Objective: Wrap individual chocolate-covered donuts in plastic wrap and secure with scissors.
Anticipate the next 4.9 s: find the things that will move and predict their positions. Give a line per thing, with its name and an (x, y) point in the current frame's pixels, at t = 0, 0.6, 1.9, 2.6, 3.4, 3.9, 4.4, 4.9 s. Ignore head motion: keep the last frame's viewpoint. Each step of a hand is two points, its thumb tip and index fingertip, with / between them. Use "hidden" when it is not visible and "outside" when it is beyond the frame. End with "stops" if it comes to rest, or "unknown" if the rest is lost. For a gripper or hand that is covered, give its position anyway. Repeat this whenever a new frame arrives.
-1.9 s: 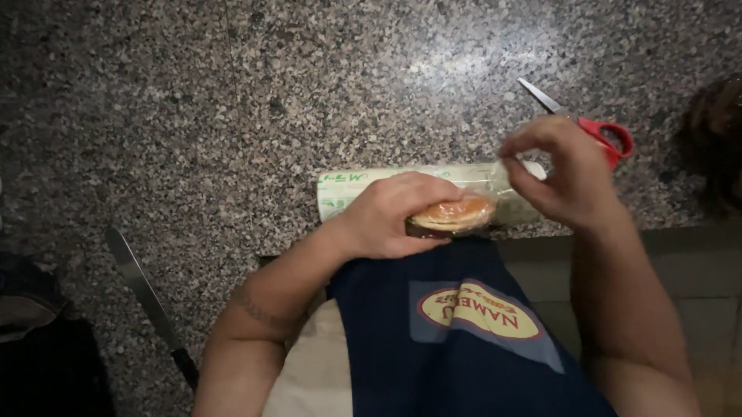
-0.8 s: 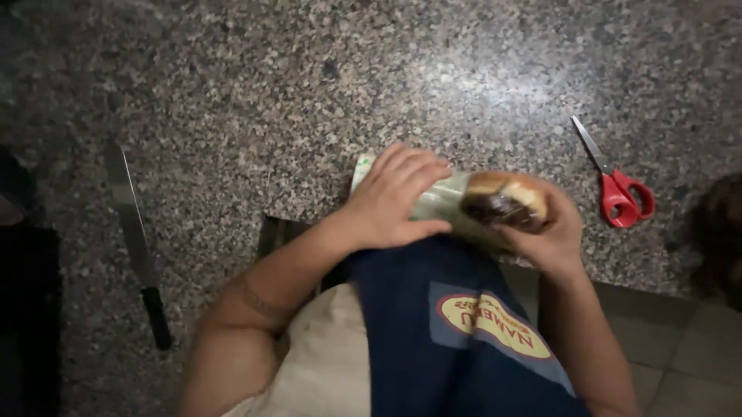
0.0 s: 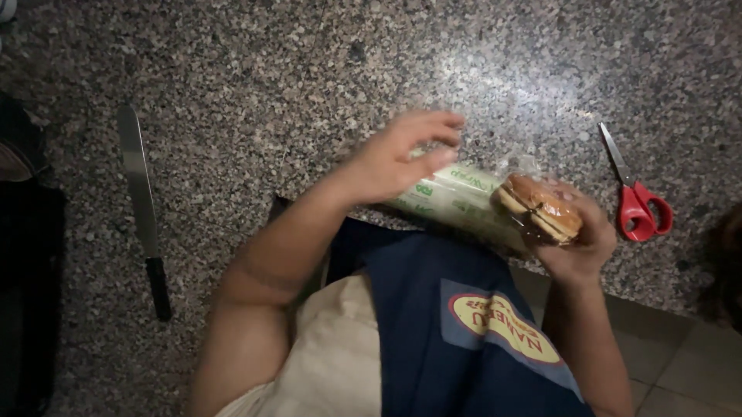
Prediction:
chocolate-covered donut: (539, 210) (485, 224) (568, 222) (535, 166) (515, 138) (526, 131) (532, 136) (533, 132)
red-handled scissors: (630, 191) (630, 191) (630, 191) (630, 191) (617, 197) (628, 200) (612, 202) (590, 204)
left hand: (448, 157)/(453, 152) (513, 159)/(511, 156) (513, 251)/(508, 227) (525, 204)/(534, 133) (497, 163)/(509, 130) (507, 158)/(519, 123) (520, 166)/(533, 124) (518, 164)/(529, 121)
right hand: (527, 237)/(563, 200) (486, 245)/(497, 209) (644, 214)/(581, 161) (560, 232)/(594, 168) (619, 216)/(629, 202) (631, 235)/(649, 203) unknown

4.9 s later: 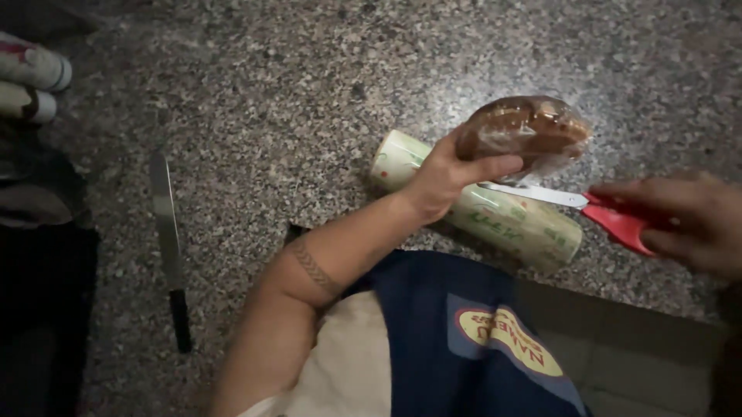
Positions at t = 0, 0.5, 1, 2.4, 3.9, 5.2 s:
chocolate-covered donut: (524, 136) (502, 117) (531, 125) (726, 309) hidden hidden
roll of plastic wrap: (477, 202) (477, 202) (477, 202) (477, 202) (488, 212) (463, 187)
red-handled scissors: (594, 205) (616, 213) (559, 220) (594, 206) stops
left hand: (512, 166)/(520, 126) (495, 151)/(501, 111) (516, 161)/(522, 115) outside (445, 217)/(435, 157) (435, 293)/(429, 286)
right hand: (641, 240)/(594, 186) (632, 252)/(624, 212) (593, 266)/(576, 209) (711, 314)/(698, 246) outside (569, 324)/(547, 317)

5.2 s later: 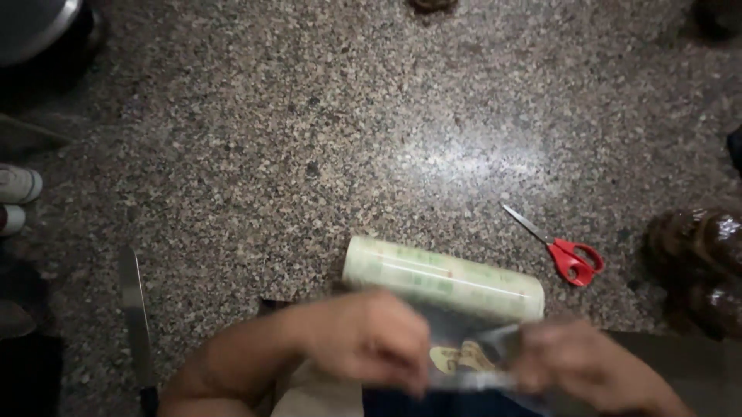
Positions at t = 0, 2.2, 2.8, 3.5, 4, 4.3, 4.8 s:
chocolate-covered donut: (432, 5) (420, 82) (455, 322) (445, 325) (462, 325) (483, 294) (476, 265)
left hand: (415, 371)/(409, 364) (486, 317)/(508, 301) outside/(492, 415) (407, 286)/(410, 281) (445, 261)/(436, 254) (473, 325)/(482, 280) (469, 284)/(468, 245)
right hand: (543, 378)/(523, 374) (455, 87)/(429, 57) (512, 376)/(457, 320) (512, 379)/(441, 314) (512, 370)/(454, 290) (532, 287)/(471, 244) (544, 272)/(569, 211)

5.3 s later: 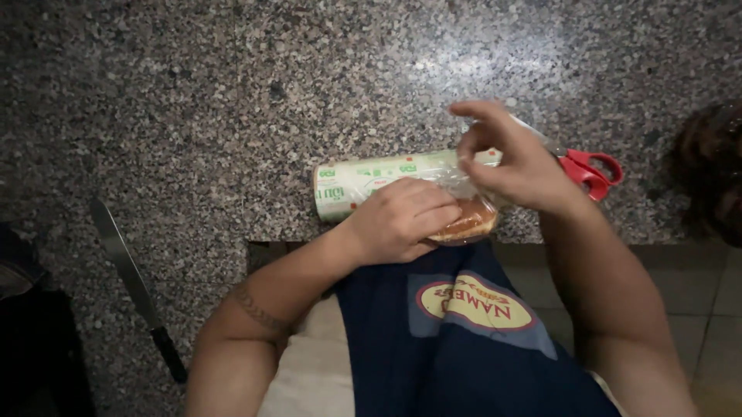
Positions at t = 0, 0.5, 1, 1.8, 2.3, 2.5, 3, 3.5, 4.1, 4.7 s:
chocolate-covered donut: (461, 220) (448, 223) (475, 177) (478, 170) (468, 178) (467, 176) (455, 188) (438, 204) (465, 162) (530, 179)
left hand: (436, 245)/(455, 211) (427, 238)/(444, 207) (407, 202)/(399, 178) (395, 178)/(388, 171) (390, 153)/(406, 153) (413, 177)/(417, 184) (401, 138)/(393, 137) (458, 162)/(450, 157) (410, 170)/(423, 127) (429, 229)/(431, 188)
right hand: (466, 165)/(459, 106) (472, 209)/(453, 136) (485, 200)/(485, 154) (487, 183)/(492, 153) (474, 192)/(487, 180) (473, 192)/(488, 188) (466, 201)/(473, 186) (449, 225)/(442, 196) (472, 165)/(470, 119) (594, 186)/(554, 119)

